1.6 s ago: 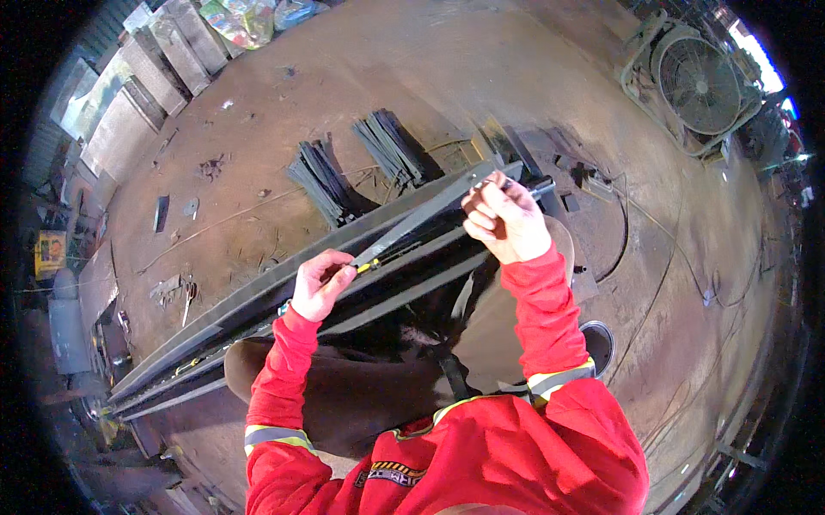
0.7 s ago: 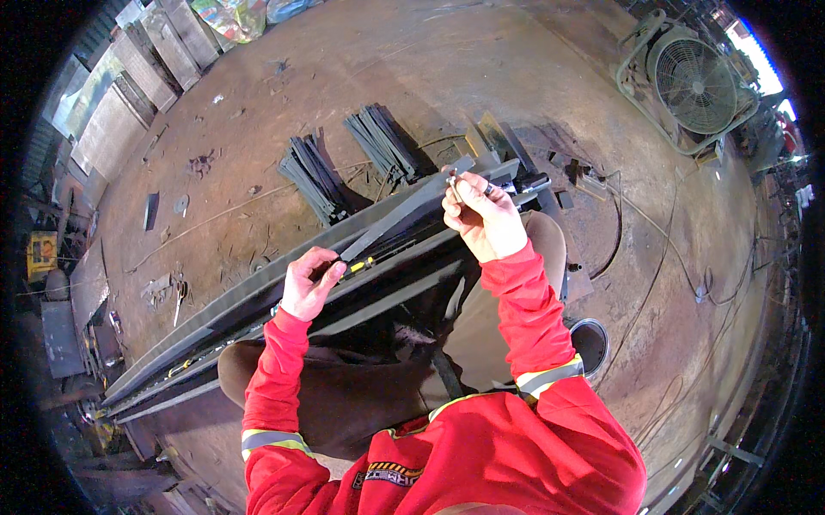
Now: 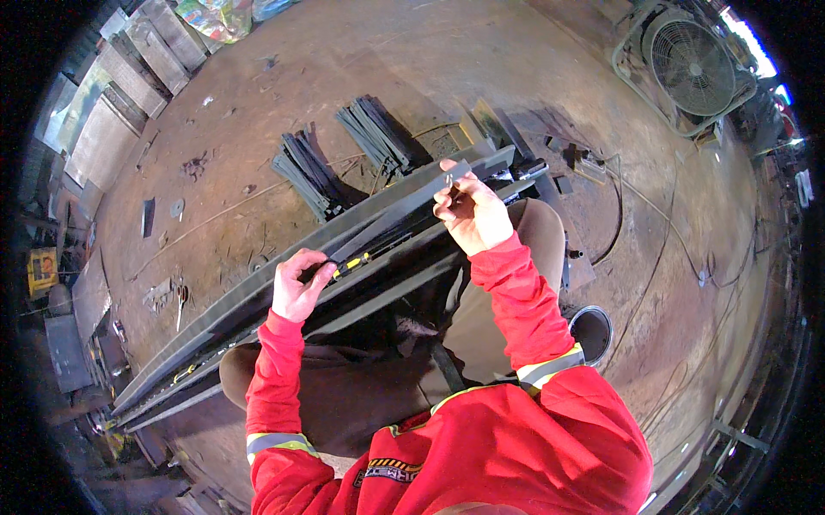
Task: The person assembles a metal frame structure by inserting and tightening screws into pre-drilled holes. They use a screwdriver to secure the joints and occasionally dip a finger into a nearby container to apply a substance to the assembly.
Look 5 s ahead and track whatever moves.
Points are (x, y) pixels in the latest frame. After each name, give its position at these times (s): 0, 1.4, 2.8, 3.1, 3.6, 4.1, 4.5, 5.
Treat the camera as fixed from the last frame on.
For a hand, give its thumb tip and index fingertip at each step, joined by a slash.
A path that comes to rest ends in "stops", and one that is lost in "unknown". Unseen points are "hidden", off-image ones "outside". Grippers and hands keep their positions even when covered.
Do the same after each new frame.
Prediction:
flat dark metal strip with holes: (393, 214) (410, 230) (421, 237) (420, 236) (420, 236) (415, 236) stops
left hand: (331, 266)/(326, 263) (365, 277)/(362, 267) (355, 267)/(354, 262) (357, 262)/(356, 259) (359, 260)/(355, 261) (347, 255)/(342, 256) (353, 259)/(348, 258) (359, 266)/(355, 263)
right hand: (461, 179)/(444, 163) (467, 167)/(446, 183) (552, 155)/(528, 165) (552, 155)/(529, 164) (542, 154)/(522, 164) (543, 155)/(521, 162) (535, 153)/(513, 160) (533, 151)/(511, 158)

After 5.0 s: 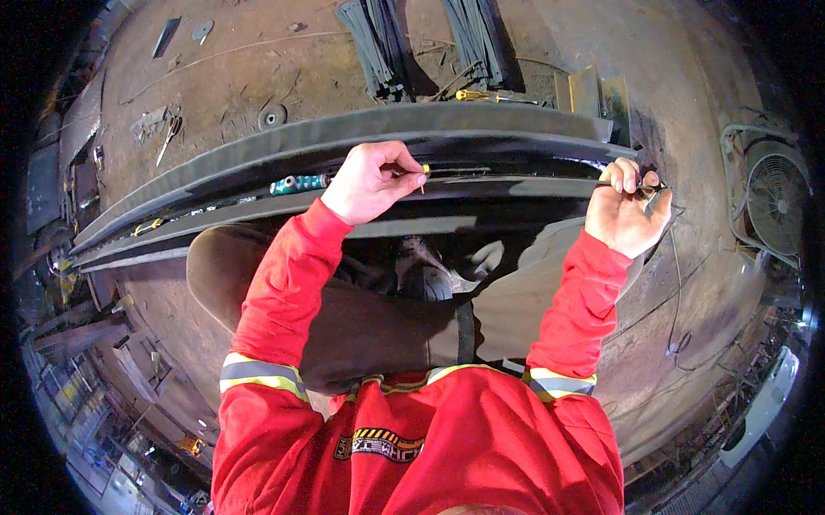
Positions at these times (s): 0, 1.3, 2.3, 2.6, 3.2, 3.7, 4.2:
flat dark metal strip with holes: (508, 184) (517, 168) (510, 172) (514, 175) (532, 175) stops
left hand: (418, 181)/(414, 175) (417, 187)/(417, 179) (401, 200)/(411, 177) (402, 201)/(412, 180) (454, 204)/(461, 175) stops
right hand: (677, 198)/(654, 185) (620, 163)/(617, 155) (598, 173)/(596, 165) (596, 182)/(591, 168) (591, 183)/(585, 172) (591, 188)/(586, 179) (597, 206)/(587, 177)

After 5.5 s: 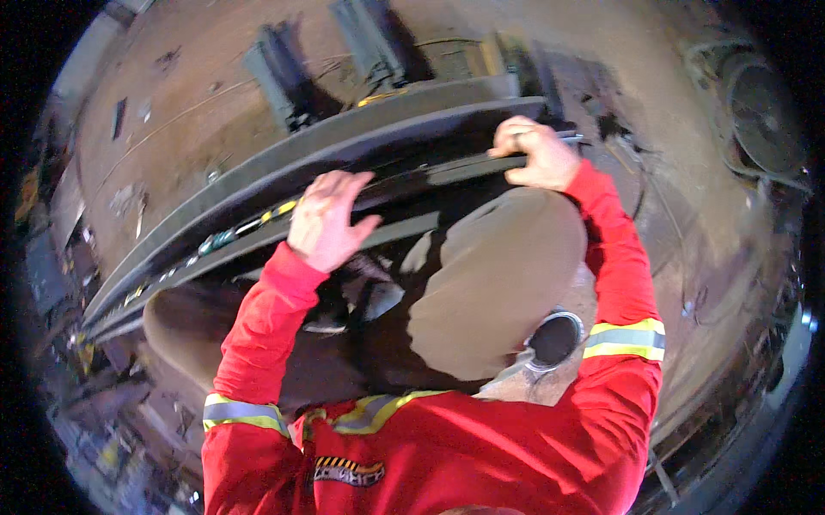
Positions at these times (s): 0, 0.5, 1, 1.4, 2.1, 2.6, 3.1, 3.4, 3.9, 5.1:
flat dark metal strip with holes: (436, 169) (391, 178) (394, 181) (393, 175) (412, 169) hidden hidden hidden hidden hidden
flat dark metal strip with holes: hidden hidden (292, 196) (292, 196) (292, 196) hidden hidden hidden (345, 175) (376, 237)
left hand: (370, 217)/(368, 178) (304, 228)/(294, 210) (306, 226)/(292, 208) (303, 218)/(290, 206) (345, 156)/(363, 152) (388, 150)/(404, 143) (407, 141)/(412, 137) (398, 153)/(392, 145) (355, 126)/(362, 118) (306, 249)/(303, 244)
right hand: (511, 174)/(500, 156) (508, 172)/(505, 144) (500, 174)/(502, 145) (501, 167)/(504, 142) (520, 165)/(522, 131) (512, 183)/(522, 166) (518, 168)/(521, 160) (470, 153)/(475, 144) (403, 138)/(411, 114) (451, 164)/(471, 158)

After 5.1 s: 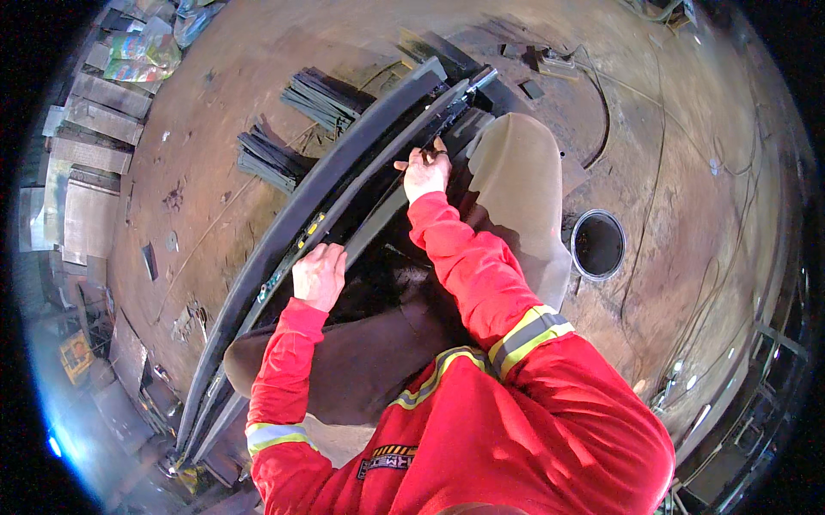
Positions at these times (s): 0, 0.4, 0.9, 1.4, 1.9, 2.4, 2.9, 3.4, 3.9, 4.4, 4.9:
flat dark metal strip with holes: (378, 202) (377, 196) (378, 194) (369, 200) stops
left hand: (343, 256)/(339, 253) (342, 250)/(337, 248) (342, 244)/(337, 241) (336, 245)/(333, 243) (327, 245)/(322, 247) (327, 242)/(318, 246) (325, 239)/(319, 242) (328, 242)/(323, 242) (327, 245)/(321, 246) (324, 241)/(316, 249) (324, 242)/(316, 250)

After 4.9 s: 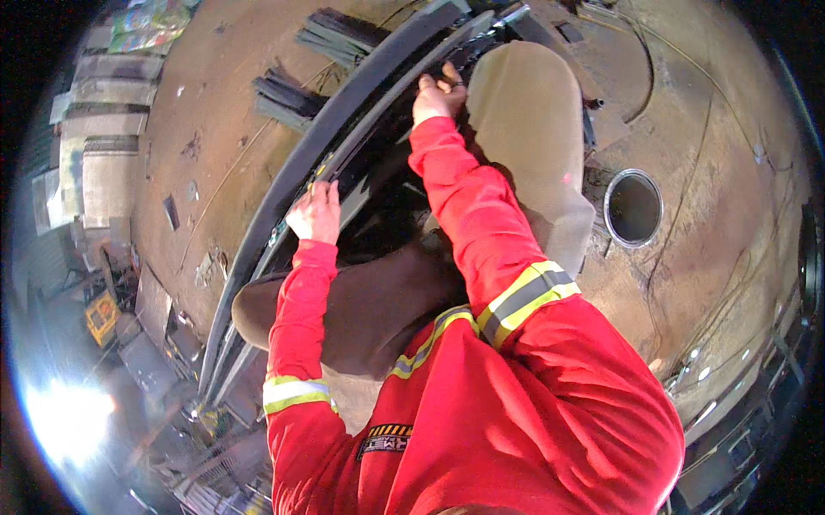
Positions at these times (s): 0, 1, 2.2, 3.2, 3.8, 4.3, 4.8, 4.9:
left hand: (334, 183)/(326, 191) (333, 183)/(328, 188) (329, 179)/(319, 170) (414, 80)/(399, 72) (426, 66)/(431, 42) (413, 68)/(424, 44) stops
right hand: (422, 76)/(445, 66) (424, 72)/(442, 64) (418, 84)/(436, 64) (453, 53)/(457, 49) (447, 52)/(455, 50) (550, 144)/(543, 127) (605, 206)/(609, 208) (602, 211)/(606, 213)

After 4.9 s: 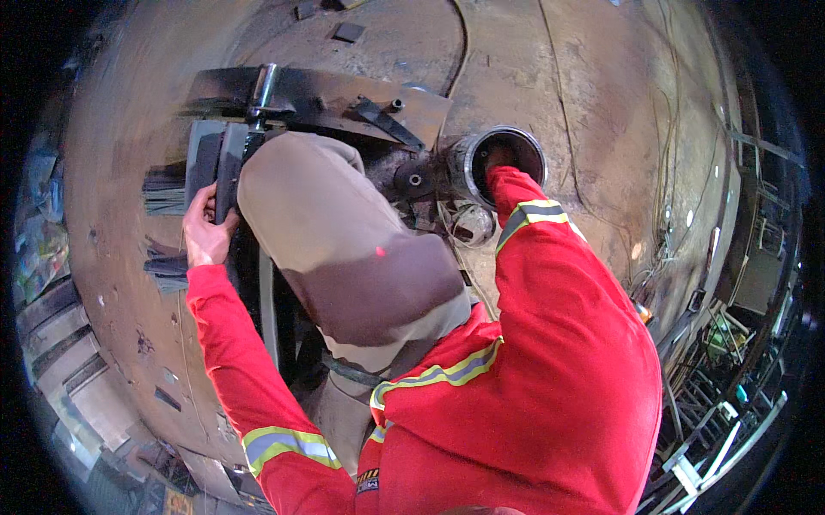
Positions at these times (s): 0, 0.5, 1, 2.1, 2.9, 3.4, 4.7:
right hand: (490, 169)/(496, 167) (499, 172)/(502, 171) (497, 162)/(499, 163) (487, 158)/(488, 155) (482, 164)/(485, 163) (485, 176)/(488, 175) (479, 151)/(481, 153)

